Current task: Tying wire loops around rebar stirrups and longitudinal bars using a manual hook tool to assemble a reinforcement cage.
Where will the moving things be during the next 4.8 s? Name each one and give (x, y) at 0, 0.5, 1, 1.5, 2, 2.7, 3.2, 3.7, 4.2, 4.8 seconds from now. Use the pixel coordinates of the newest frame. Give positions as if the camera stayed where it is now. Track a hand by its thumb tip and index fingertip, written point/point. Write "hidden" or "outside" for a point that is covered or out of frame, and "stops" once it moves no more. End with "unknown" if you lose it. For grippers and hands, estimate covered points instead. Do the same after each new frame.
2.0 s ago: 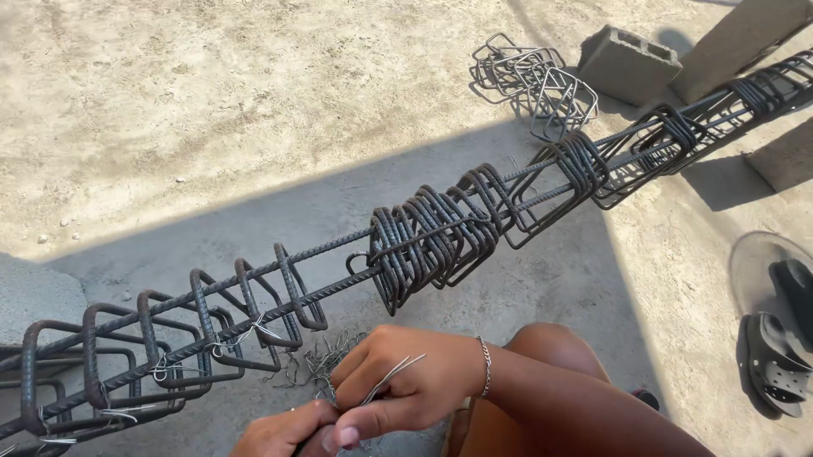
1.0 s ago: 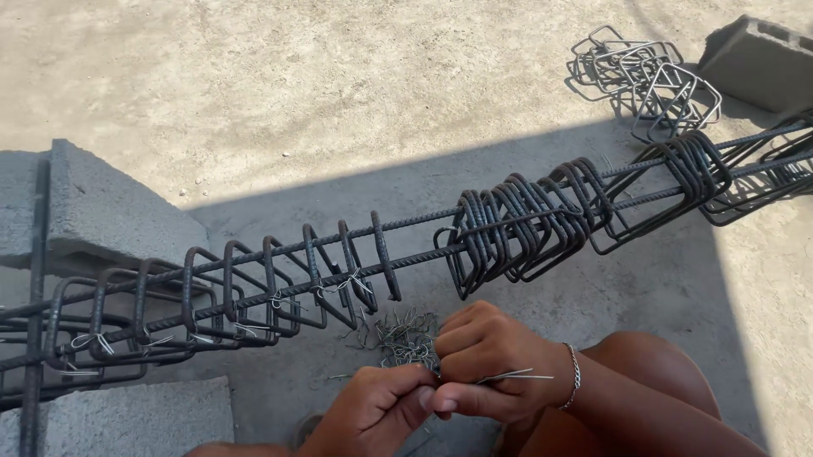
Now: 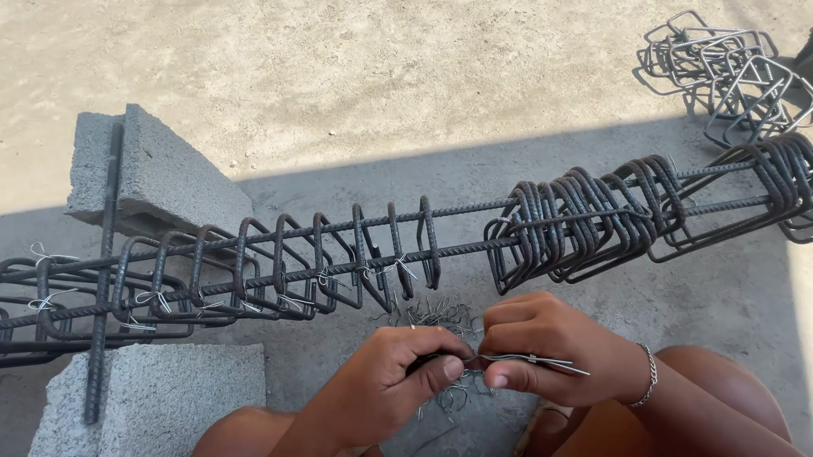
looped tie wire: (508, 358) (461, 300) (458, 303) (488, 294) (496, 291) (494, 291) (485, 293) (473, 297) (463, 301) (442, 310)
left hand: (456, 372)/(471, 370) (442, 325)/(464, 296) (452, 327)/(470, 322) (475, 341)/(496, 332) (476, 336)/(496, 348) (470, 326)/(485, 343) (461, 313)/(484, 325) (457, 322)/(478, 331) (453, 324)/(472, 343) (427, 307)/(455, 329)
right hand: (480, 382)/(507, 376) (464, 325)/(460, 293) (487, 306)/(469, 289) (473, 309)/(456, 309) (487, 310)/(470, 314) (466, 311)/(450, 315) (453, 301)/(430, 279) (442, 308)/(420, 286) (440, 313)/(427, 288) (433, 296)/(430, 280)

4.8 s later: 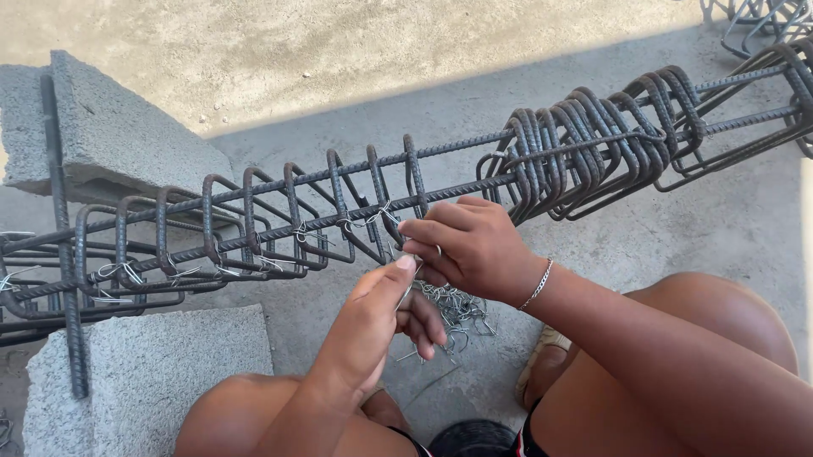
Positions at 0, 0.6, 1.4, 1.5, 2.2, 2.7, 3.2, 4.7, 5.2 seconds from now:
looped tie wire: (420, 263) (418, 236) (393, 219) (393, 221) (411, 211) (408, 198) (419, 183) stops
steel hook tool with loop handle: (572, 147) (572, 147) (596, 141) (597, 142) (572, 102) (570, 142) (602, 153) (558, 155) (570, 159)
left hand: (403, 261)/(436, 283) (398, 237)/(401, 224) (393, 223)/(384, 234) (390, 226)/(382, 236) (414, 216)/(404, 225) (403, 203)/(397, 215) (408, 207)/(406, 206) (407, 220)/(408, 219) (409, 228)/(420, 227)
right hand: (409, 249)/(405, 231) (433, 272)/(416, 236) (489, 184)/(497, 148) (490, 184)/(497, 147) (559, 102)/(551, 96) (589, 129)/(570, 83) (718, 125)/(639, 143) (662, 128)/(590, 155) (693, 120)/(612, 152)

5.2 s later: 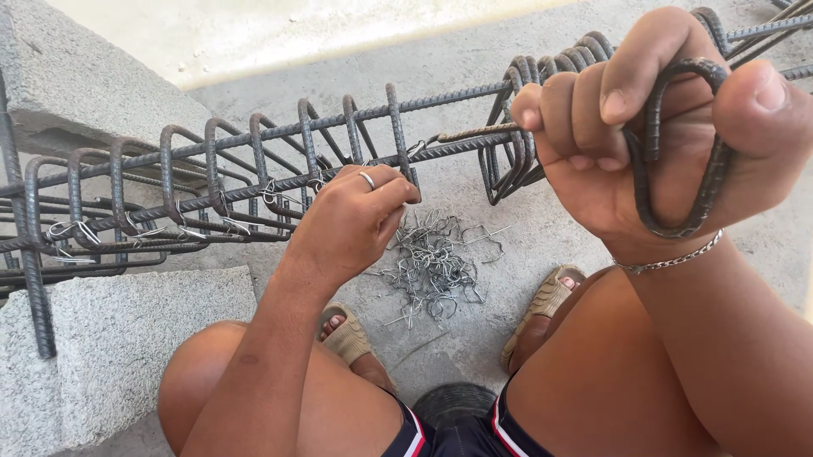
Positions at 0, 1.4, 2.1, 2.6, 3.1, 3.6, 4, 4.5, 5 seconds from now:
looped tie wire: (414, 151) (421, 174) (413, 164) (407, 157) (396, 176) stops
steel hook tool with loop handle: (578, 127) (400, 290) (371, 287) (353, 285) (373, 306) (443, 198) (449, 208) (525, 205) (501, 247)
left hand: (398, 202)/(410, 202) (442, 146)/(427, 153) (411, 170)/(408, 181) (353, 131)/(359, 109) (379, 165)/(394, 152) (403, 225)/(414, 240) (314, 148)/(333, 169) (366, 175)/(364, 120) (378, 153)/(384, 106)
right hand: (746, 71)/(630, 117) (370, 417)/(387, 403) (350, 425)/(360, 417) (324, 393)/(335, 383) (308, 422)/(275, 407) (437, 236)/(434, 134) (488, 262)/(459, 241) (548, 251)/(541, 218) (544, 292)/(511, 244)

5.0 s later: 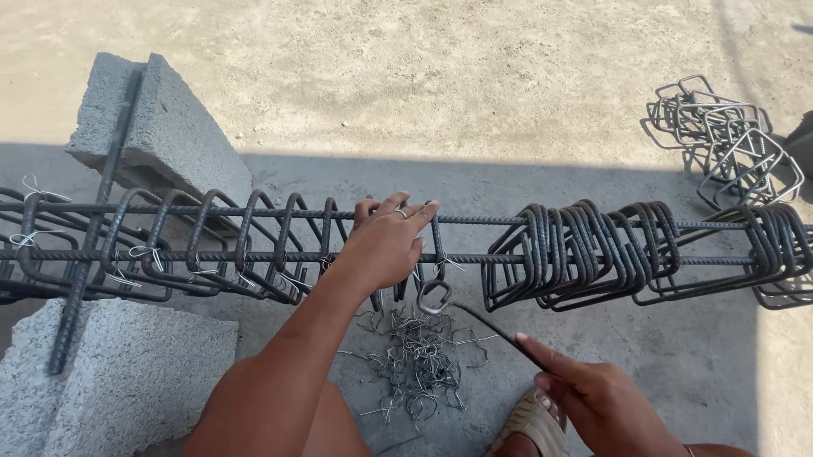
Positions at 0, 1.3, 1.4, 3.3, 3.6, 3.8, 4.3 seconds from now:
steel hook tool with loop handle: (511, 340) (516, 371) (530, 370) (588, 378) (545, 409) (548, 402) (551, 404)
right hand: (544, 389)/(520, 340) (545, 423)/(524, 369) (559, 428)/(542, 370) (550, 379)/(531, 362) (513, 418)/(502, 401) (513, 411)/(503, 390) (516, 417)/(501, 389)

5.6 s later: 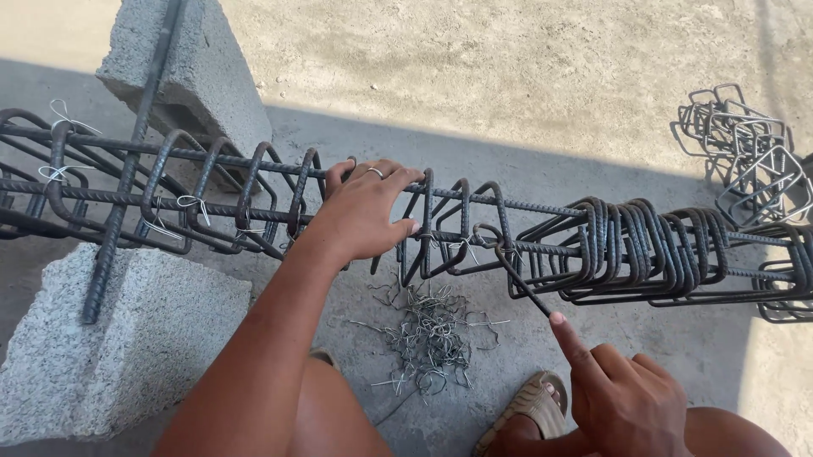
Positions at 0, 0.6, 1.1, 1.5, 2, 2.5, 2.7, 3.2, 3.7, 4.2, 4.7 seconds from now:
steel hook tool with loop handle: (540, 305) (543, 262) (545, 250) (493, 266) (492, 285) (532, 286) (499, 336) (477, 363) (508, 296) (504, 331) (464, 347)
left hand: (411, 223)/(414, 175) (416, 211)/(419, 178) (413, 213)/(416, 183) (409, 212)/(413, 181) (394, 219)/(417, 185) (407, 214)/(416, 184) (408, 212)/(415, 186) (406, 211)/(415, 183) (409, 208)/(417, 177) (422, 199)/(426, 171) (439, 182)/(454, 169)
right hand: (579, 357)/(557, 321) (584, 310)/(562, 280) (581, 299)/(564, 261) (532, 307)/(513, 284) (537, 332)/(510, 295) (581, 339)/(545, 297) (508, 418)/(516, 351) (518, 407)/(498, 370) (560, 359)/(526, 301) (538, 376)/(526, 343) (492, 382)/(472, 394)

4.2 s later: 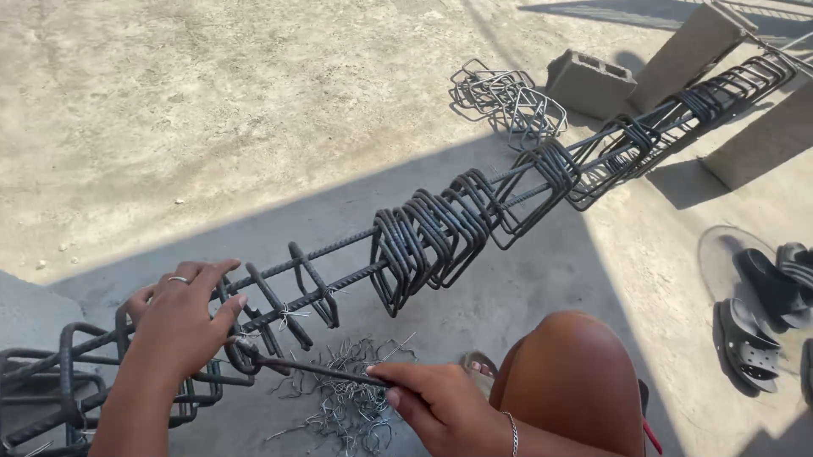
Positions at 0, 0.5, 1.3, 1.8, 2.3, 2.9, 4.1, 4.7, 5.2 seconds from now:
steel hook tool with loop handle: (349, 377) (340, 406) (367, 395) outside outside outside outside outside outside
left hand: (238, 293)/(234, 265) (241, 272)/(254, 251) (255, 286)/(271, 267) (233, 298)/(272, 266) (262, 300)/(264, 270) (281, 294)/(274, 275) (265, 293)/(281, 253) (200, 292)/(190, 255) (216, 307)/(226, 269)
right hand: (395, 397)/(373, 375) (379, 421)/(369, 444) (399, 415)/(388, 431) outside outside outside outside unknown

